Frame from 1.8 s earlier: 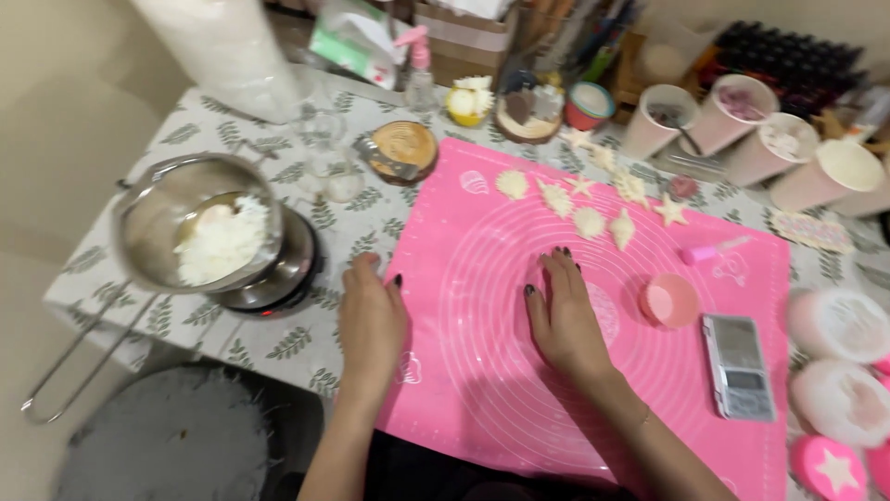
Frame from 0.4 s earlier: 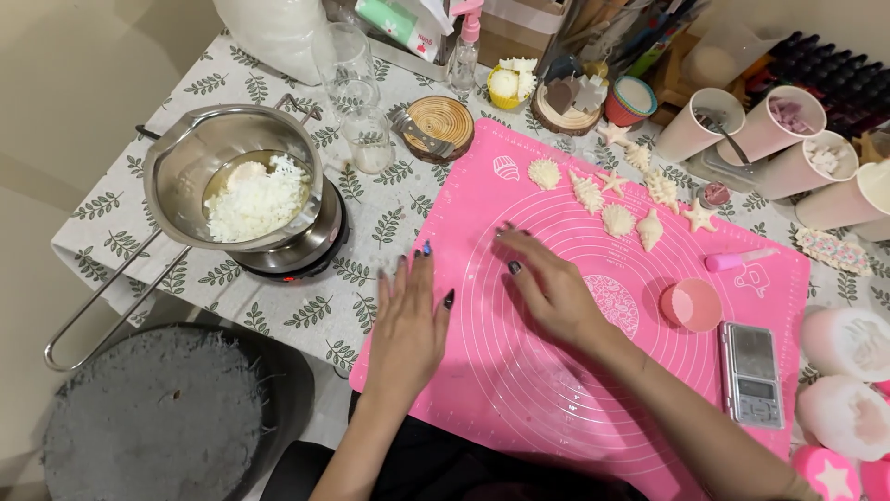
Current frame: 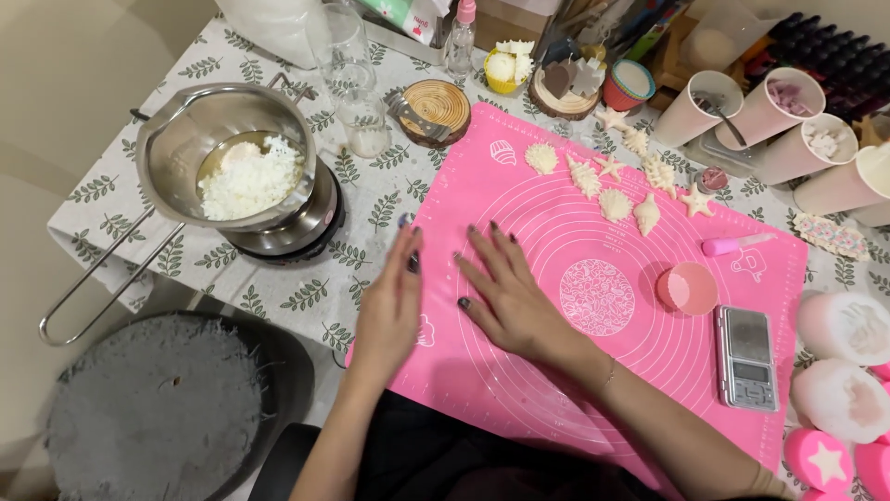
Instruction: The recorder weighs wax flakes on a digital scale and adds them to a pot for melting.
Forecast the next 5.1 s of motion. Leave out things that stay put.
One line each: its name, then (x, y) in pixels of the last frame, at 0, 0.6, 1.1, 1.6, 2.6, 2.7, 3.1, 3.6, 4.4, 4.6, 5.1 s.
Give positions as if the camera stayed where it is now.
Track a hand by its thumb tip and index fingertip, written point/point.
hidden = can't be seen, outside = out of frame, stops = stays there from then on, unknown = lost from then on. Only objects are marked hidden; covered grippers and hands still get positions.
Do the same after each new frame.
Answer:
pink silicone cupcake cup: (687, 288) (687, 288) (687, 288) (687, 288) (687, 288) (687, 288) (687, 288) (687, 288) (687, 288) (707, 296) (697, 246)
left hand: (419, 276)/(410, 224) (413, 231)/(424, 225) (412, 271)/(412, 244) (413, 267)/(410, 242) (465, 241)/(476, 237) (479, 240)/(475, 206) (425, 278)/(418, 255) (374, 276)/(362, 258) (635, 264)/(630, 218) (697, 272)/(681, 242) (675, 225)/(668, 222)
right hand: (464, 300)/(461, 253) (450, 297)/(437, 261) (462, 309)/(459, 271) (451, 287)/(452, 272) (663, 238)/(638, 233) (628, 206)/(606, 202) (257, 149)/(253, 144) (231, 155)/(227, 147) (711, 277)/(698, 275) (750, 320)/(747, 309) (746, 303)/(749, 287)

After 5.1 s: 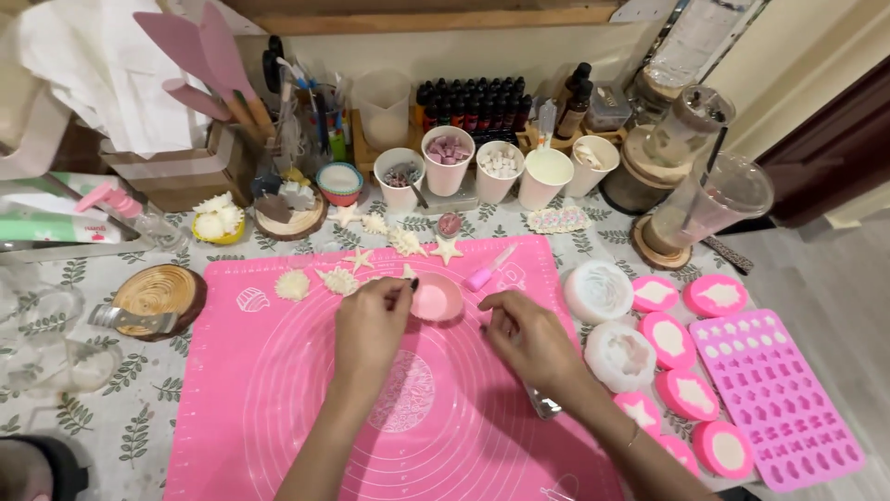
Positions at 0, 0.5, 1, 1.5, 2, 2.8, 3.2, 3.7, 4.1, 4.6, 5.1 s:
pink silicone cupcake cup: (435, 298) (347, 312) (333, 330) (330, 339) hidden hidden hidden hidden hidden hidden hidden
stack of red and teal silicone cups: (339, 184) (340, 174) (335, 176) (331, 316) (334, 259) (350, 171) stops
small silver digital scale: (542, 398) (542, 398) (542, 398) (542, 398) (542, 398) (542, 398) (542, 398) (542, 398) (542, 398) (542, 398) (530, 340)
left hand: (409, 291)/(407, 289) (316, 310)/(315, 309) (304, 330)/(308, 320) (303, 333)/(311, 321) (292, 335)/(296, 320) (251, 355)/(267, 355) (210, 374)/(254, 355) (195, 448)/(193, 371) (276, 418)/(231, 350) (229, 401)/(243, 364) (300, 381)/(236, 342)
right hand: (491, 324)/(488, 308) (350, 195)/(343, 181) (340, 191)/(338, 180) (346, 352)/(333, 338) (340, 298)/(339, 289) (344, 197)/(342, 186) (293, 297)/(285, 315) (284, 417)/(247, 369) (322, 378)/(287, 353) (375, 371)/(361, 355) (523, 361)/(556, 317)

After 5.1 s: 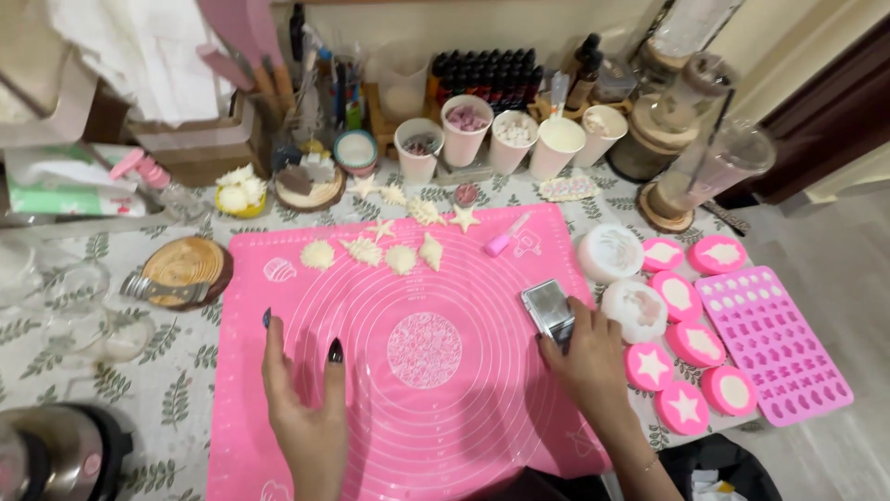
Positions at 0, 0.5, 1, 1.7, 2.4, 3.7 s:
small silver digital scale: (553, 315) (627, 267) (638, 182) (579, 181) (599, 199) (599, 199)
decorated white wax tablet: (567, 188) (567, 188) (591, 186) (469, 244) (479, 258) outside
left hand: (336, 358)/(271, 321) (508, 282)/(492, 244) (573, 199)/(580, 177) (456, 246)/(480, 253) (473, 280)/(466, 254) (337, 308)/(342, 300)
right hand: (543, 336)/(575, 294) (641, 273)/(615, 261) (646, 197)/(668, 181) (572, 201)/(605, 175) (531, 227)/(530, 214) outside

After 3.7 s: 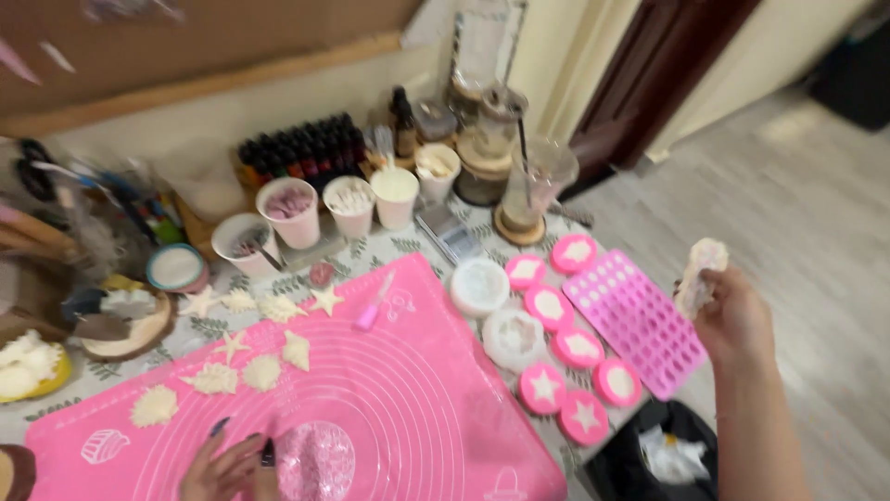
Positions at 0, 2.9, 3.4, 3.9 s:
left hand: (213, 440)/(222, 424) outside outside outside

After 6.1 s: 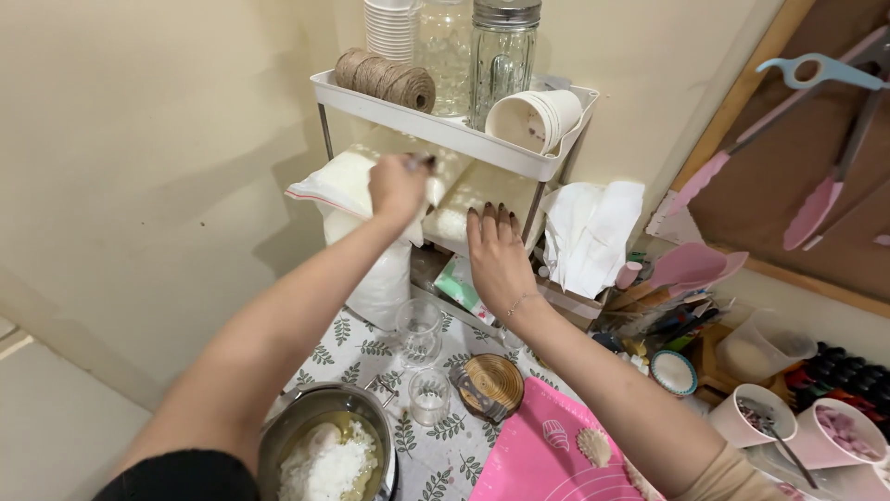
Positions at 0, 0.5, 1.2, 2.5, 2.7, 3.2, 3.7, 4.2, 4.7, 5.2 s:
zip bag of white wax flakes: (480, 202) (480, 202) (485, 193) (425, 189) (417, 198) (401, 261) outside outside outside outside
small plastic bag of wax: (439, 173) (380, 146) (354, 150) (354, 150) (354, 150) (354, 150) (354, 150) hidden hidden hidden
left hand: (426, 163)/(422, 158) (367, 136)/(357, 144) (429, 205)/(433, 235) (371, 166)/(427, 210) (374, 195)/(433, 237) (318, 249)/(393, 234) outside outside outside outside
right hand: (487, 249)/(480, 208) (488, 253)/(481, 215) (475, 219)/(475, 199) (459, 196)/(457, 187) (447, 211)/(448, 201) (432, 350)/(439, 333) outside/(598, 444) outside/(577, 494) outside outside

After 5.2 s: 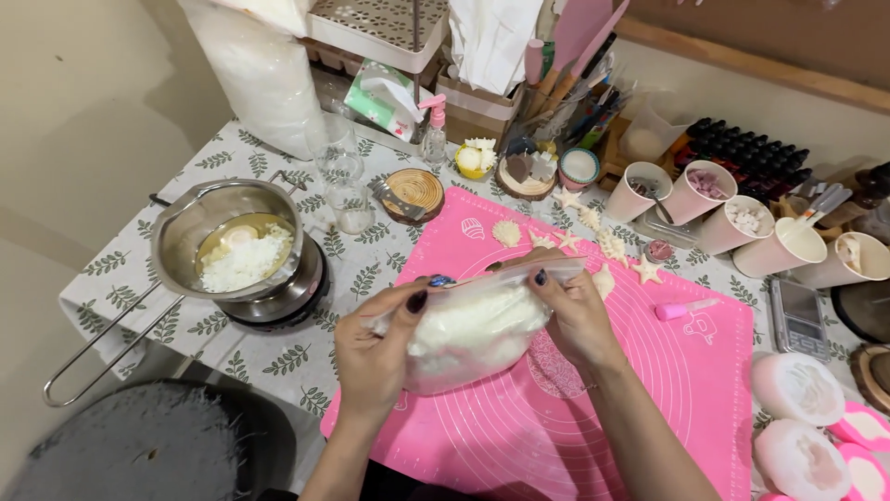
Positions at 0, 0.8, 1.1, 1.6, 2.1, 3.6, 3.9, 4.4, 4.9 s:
zip bag of white wax flakes: (470, 328) (463, 311) (475, 332) (489, 307) (491, 297) stops
left hand: (418, 302)/(427, 288) (402, 304)/(405, 280) (450, 310)/(475, 297) (469, 301)/(466, 339) (497, 332)/(513, 292) (501, 360)/(518, 300) (494, 350)/(513, 292) (491, 316)/(486, 319) (453, 269)/(459, 290)
right hand: (535, 278)/(516, 272) (529, 260)/(555, 236) (518, 294)/(504, 319) (513, 296)/(485, 298) (529, 312)/(503, 300) (531, 327)/(508, 321) (515, 328)/(494, 317) (498, 331)/(479, 331) (484, 324)/(470, 344)

